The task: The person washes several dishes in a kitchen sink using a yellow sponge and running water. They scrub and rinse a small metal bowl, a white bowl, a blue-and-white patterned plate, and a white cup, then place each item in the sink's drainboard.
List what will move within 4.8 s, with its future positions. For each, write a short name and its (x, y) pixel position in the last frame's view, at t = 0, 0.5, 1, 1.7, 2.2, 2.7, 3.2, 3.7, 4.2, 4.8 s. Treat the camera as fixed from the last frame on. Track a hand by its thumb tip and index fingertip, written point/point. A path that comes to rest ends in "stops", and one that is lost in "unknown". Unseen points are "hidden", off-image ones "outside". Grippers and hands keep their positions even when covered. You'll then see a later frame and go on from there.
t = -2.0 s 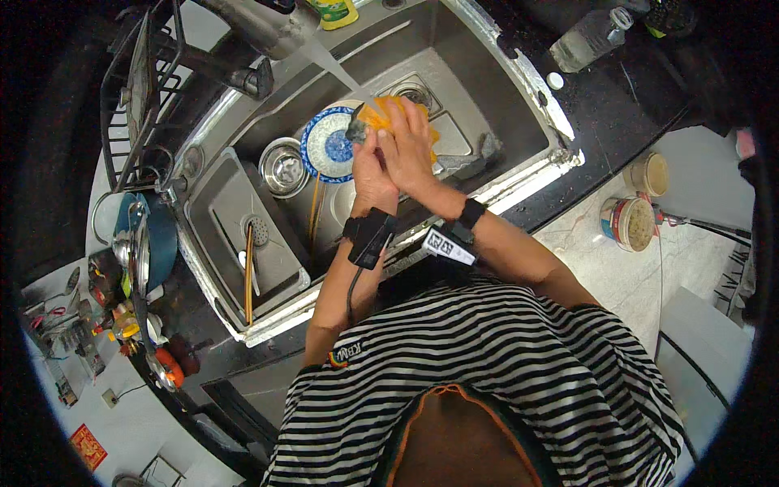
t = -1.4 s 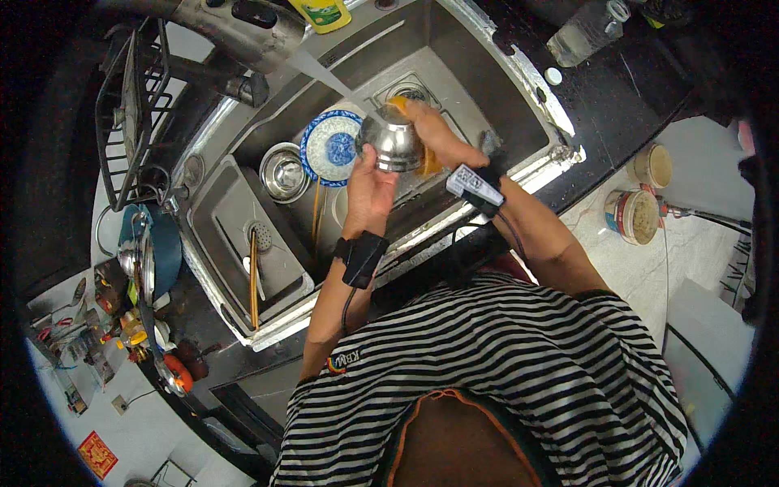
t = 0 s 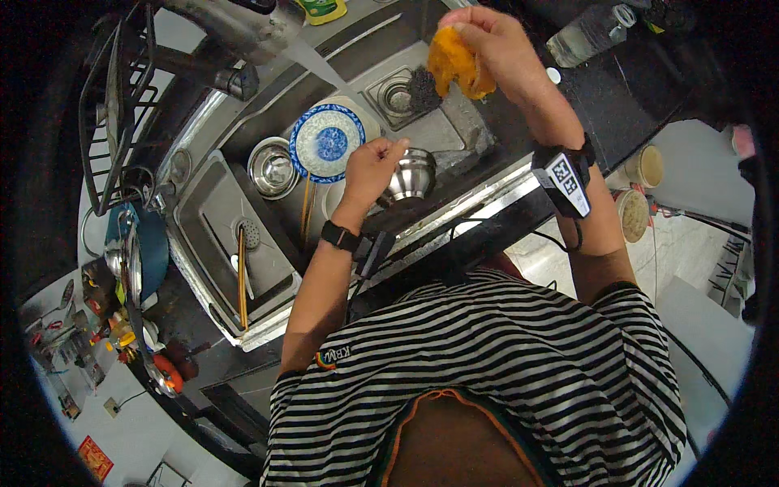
small steel bowl: (408, 175) (426, 167) (415, 145) (402, 142) (394, 152) (390, 127) (391, 134) (387, 138) (385, 119) (385, 127)
yellow sponge cloth: (460, 63) (412, 82) (379, 135) (400, 123) (378, 74) (395, 119) (397, 133) (393, 133) (401, 137) (395, 131)
steel wool scrubber: (422, 89) hidden hidden hidden (438, 123) stops
left hand: (406, 145)/(395, 161) (436, 128)/(425, 109) (383, 129)/(385, 135) (367, 116)/(379, 112) (371, 151)/(371, 142) (375, 124)/(363, 96) (381, 133)/(369, 109) (374, 129)/(361, 114) (377, 122)/(354, 109) (362, 120)/(354, 109)
right hand: (454, 26)/(443, 27) (393, 23)/(375, 28) (373, 96)/(368, 96) (398, 104)/(400, 93) (406, 81)/(393, 65) (390, 114)/(396, 107) (394, 117)/(386, 101) (402, 127)/(402, 113) (397, 123)/(394, 121) (399, 123)/(405, 115)

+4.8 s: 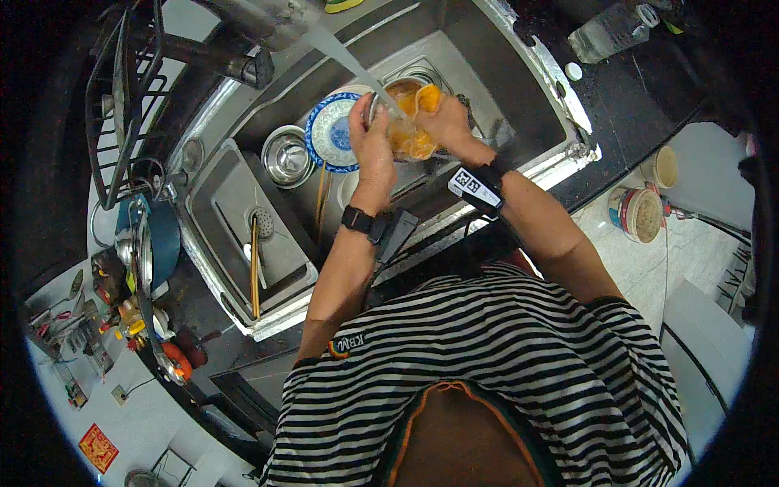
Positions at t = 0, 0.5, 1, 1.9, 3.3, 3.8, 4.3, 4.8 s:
small steel bowl: (404, 117) (384, 131) (423, 101) (413, 117) (408, 119) (407, 120) (406, 116) (412, 110)
yellow sponge cloth: (415, 122) (472, 110) stops
left hand: (381, 109)/(372, 98) (359, 131)/(362, 125) (423, 168)/(428, 129) (407, 155)/(408, 149) (403, 151)/(404, 146) (409, 152)/(409, 147) (405, 149)/(404, 144) (409, 146)/(411, 139)
right hand: (417, 114)/(424, 105) (416, 122)/(427, 98) (450, 114)/(450, 77) (436, 125)/(443, 107) (431, 127)/(432, 116) (434, 128)/(437, 114) (431, 122)/(440, 111) (434, 120)/(441, 105)

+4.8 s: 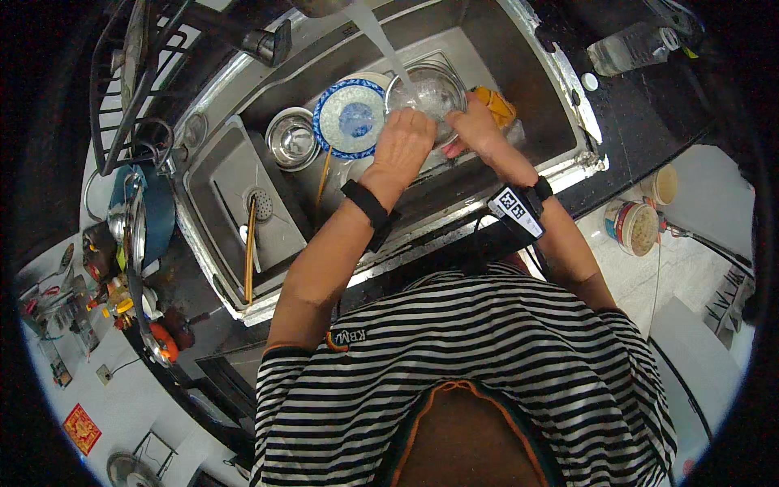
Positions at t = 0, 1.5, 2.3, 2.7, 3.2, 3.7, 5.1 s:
small steel bowl: (426, 102) (412, 106) (416, 98) (407, 99) (402, 98) (399, 102) (413, 114)
left hand: (420, 138)/(422, 131) (422, 143)/(431, 97) (417, 142)/(427, 127) (416, 140)/(427, 103) (416, 133)/(421, 95) (416, 132)/(411, 113) (381, 112)/(393, 106)
right hand: (449, 114)/(456, 101) (435, 115)/(444, 98) (433, 112)/(450, 99) (423, 115)/(437, 106) (420, 114)/(434, 102) (402, 112)/(426, 90) (421, 79)/(416, 96)

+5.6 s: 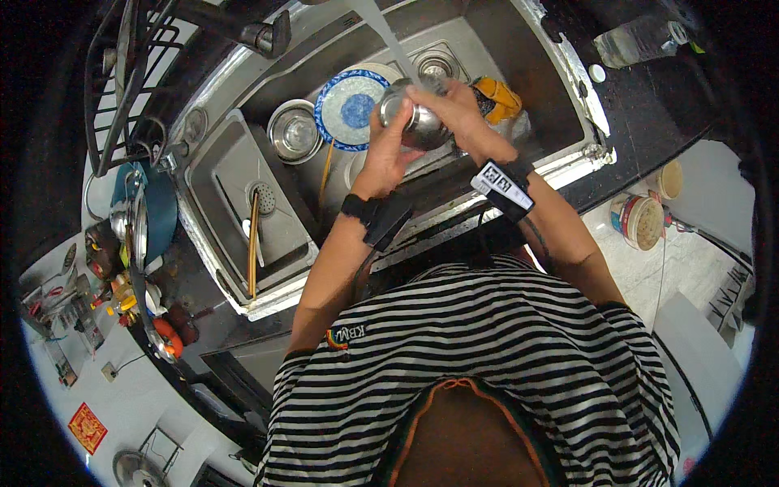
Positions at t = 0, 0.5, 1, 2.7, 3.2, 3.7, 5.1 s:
small steel bowl: (414, 114) (420, 97) (416, 104) (404, 92) (422, 81) (416, 102) (403, 88)
left hand: (399, 100)/(393, 101) (387, 89)/(411, 94) (384, 97)/(373, 87) (415, 123)/(426, 99) (425, 127)/(406, 110) (391, 124)/(383, 82) (417, 124)/(425, 103)
right hand: (415, 90)/(424, 87) (401, 131)/(405, 116) (443, 105)/(446, 92) (432, 90)/(440, 67) (434, 96)/(438, 82) (426, 97)/(431, 85) (425, 100)/(421, 96)

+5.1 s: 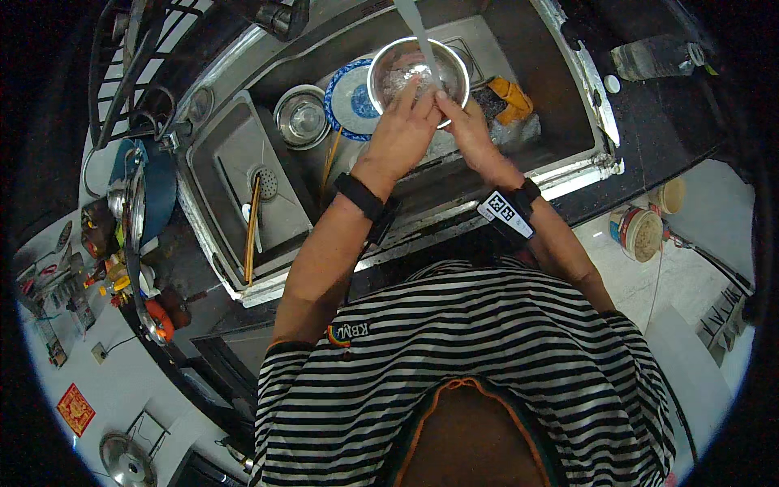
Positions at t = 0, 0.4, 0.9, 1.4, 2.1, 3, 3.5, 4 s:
small steel bowl: (417, 80) (420, 81) (425, 81) (440, 103) (443, 79) (260, 174) (260, 177) (250, 185)
small white bowl: (363, 158) (363, 158) (363, 158) (363, 158) (363, 158) (362, 174) (392, 174) (453, 118)
bunch of wooden chopsticks: (252, 229) (252, 229) (252, 229) (252, 229) (252, 229) (241, 249) (237, 258) (245, 250)
left hand: (430, 118)/(439, 98) (425, 114)/(433, 88) (437, 125)/(429, 111) (410, 111)/(403, 75) (425, 108)/(392, 81) (250, 188)/(256, 191) (259, 198)/(236, 203) (364, 155)/(353, 150)
right hand: (440, 94)/(435, 90) (443, 93)/(439, 92) (443, 99)/(433, 104) (443, 109)/(442, 97) (439, 105)/(436, 99) (383, 152)/(367, 150) (393, 152)/(393, 150) (474, 107)/(484, 103)

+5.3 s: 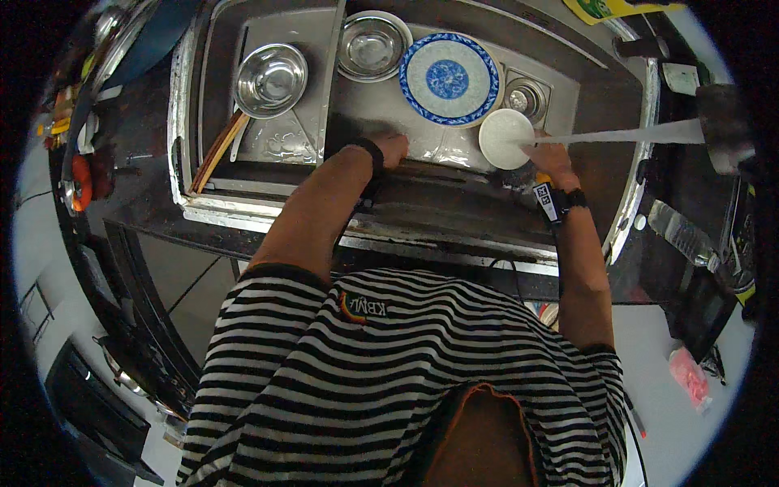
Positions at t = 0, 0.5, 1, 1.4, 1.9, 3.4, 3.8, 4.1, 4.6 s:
yellow sponge cloth: (540, 179) (540, 179) (540, 179) (540, 179) (540, 179) (510, 123) (528, 92) (509, 140) (530, 110)
bunch of wooden and dark chopsticks: hidden hidden (468, 144) (556, 137) (544, 137) (526, 122) (503, 138) (509, 122) (499, 147)
left hand: (394, 160)/(392, 158) (390, 186)/(386, 181) (456, 152)/(450, 157) (548, 152)/(532, 145) (539, 141)/(544, 110) (509, 147)/(503, 163) (489, 169)/(478, 189) (481, 143)/(476, 167) (474, 174)/(456, 198)
right hand: (521, 146)/(531, 136) (543, 148)/(550, 140) (570, 127)/(558, 121) (618, 128)/(588, 100) (557, 129)/(555, 121) (504, 126)/(509, 120) (529, 92)/(538, 88) (522, 129)/(507, 118) (533, 95)/(530, 95)

